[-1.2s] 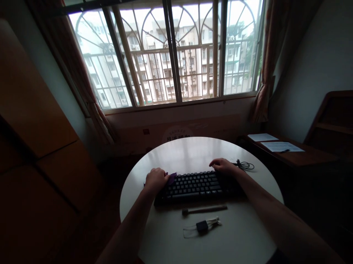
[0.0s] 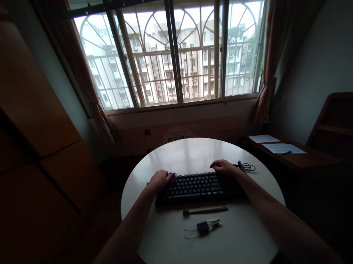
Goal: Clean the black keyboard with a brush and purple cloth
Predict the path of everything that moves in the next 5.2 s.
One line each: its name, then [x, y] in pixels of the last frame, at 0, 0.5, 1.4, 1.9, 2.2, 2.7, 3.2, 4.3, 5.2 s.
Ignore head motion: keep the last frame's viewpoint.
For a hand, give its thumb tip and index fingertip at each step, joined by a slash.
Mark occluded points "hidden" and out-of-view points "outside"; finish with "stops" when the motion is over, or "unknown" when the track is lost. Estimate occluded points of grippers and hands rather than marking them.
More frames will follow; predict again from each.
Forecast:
purple cloth: [171, 178] [171, 177] [169, 177] [164, 169] [178, 168] [188, 170] [176, 169] [178, 170] [181, 168]
left hand: [172, 174]/[170, 180] [171, 174]/[169, 178] [171, 176]/[171, 177] [163, 165]/[163, 166] [178, 167]/[176, 167] [171, 163]/[173, 162] [162, 167]/[163, 168] [174, 169]/[175, 168] [165, 167]/[166, 168]
right hand: [214, 168]/[210, 169] [214, 168]/[211, 168] [214, 168]/[210, 169] [214, 168]/[211, 169] [192, 175]/[188, 164] [195, 162]/[194, 165] [177, 169]/[176, 163] [178, 163]/[176, 164] [180, 162]/[182, 166]

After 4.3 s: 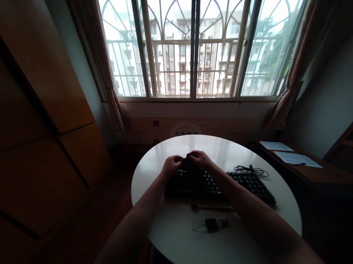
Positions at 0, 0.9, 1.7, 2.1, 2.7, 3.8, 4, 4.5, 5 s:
purple cloth: [188, 164] [190, 162] [183, 170] [180, 172] stops
left hand: [184, 162]/[185, 161] [174, 159]/[175, 160] [176, 165]/[177, 166] stops
right hand: [188, 157]/[187, 157] [190, 156]/[191, 160] [186, 158]/[184, 170] [181, 172]/[182, 174] [182, 171]/[183, 173] stops

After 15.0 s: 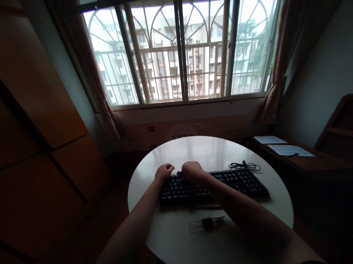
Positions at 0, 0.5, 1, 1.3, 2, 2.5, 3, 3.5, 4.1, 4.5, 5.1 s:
purple cloth: [181, 175] [181, 176] [181, 175] [181, 175] [185, 175] [204, 153] [198, 163] [199, 170] [195, 167] stops
left hand: [173, 167]/[174, 169] [173, 167]/[174, 169] [173, 167]/[174, 169] [173, 167]/[174, 169] [173, 167]/[174, 170] [175, 169]/[175, 170] [186, 173]/[184, 176] [187, 171]/[184, 175] [188, 169]/[189, 166] [190, 168]/[194, 159] [192, 164]/[195, 162]
right hand: [184, 174]/[184, 173] [185, 175]/[186, 174] [185, 176]/[185, 175] [186, 176]/[186, 175] [189, 175]/[187, 174] [212, 135]/[204, 137] [199, 159]/[199, 160] [195, 167]/[197, 169] [196, 163]/[194, 165] [197, 161]/[197, 166] [198, 163]/[194, 162]

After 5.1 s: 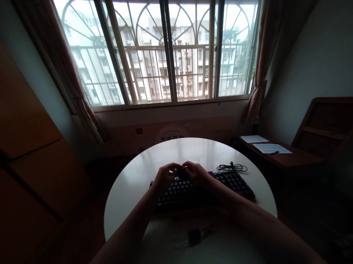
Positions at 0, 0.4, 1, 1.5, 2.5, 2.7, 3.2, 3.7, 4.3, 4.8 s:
purple cloth: [184, 174] [181, 171] [179, 173] [180, 171] [185, 165] [185, 178] [183, 180] [205, 176] stops
left hand: [179, 171]/[182, 168] [177, 167]/[178, 166] [177, 165]/[178, 165] [175, 169]/[176, 163] [165, 168]/[167, 168] [167, 172]/[169, 172] [170, 176]/[171, 176] stops
right hand: [185, 169]/[181, 169] [182, 174]/[181, 167] [181, 170]/[179, 170] [182, 169]/[178, 169] [183, 172]/[184, 174] [181, 181]/[178, 181] [180, 181]/[178, 183] [179, 178]/[177, 180] [179, 180]/[174, 179] [178, 181]/[172, 179]

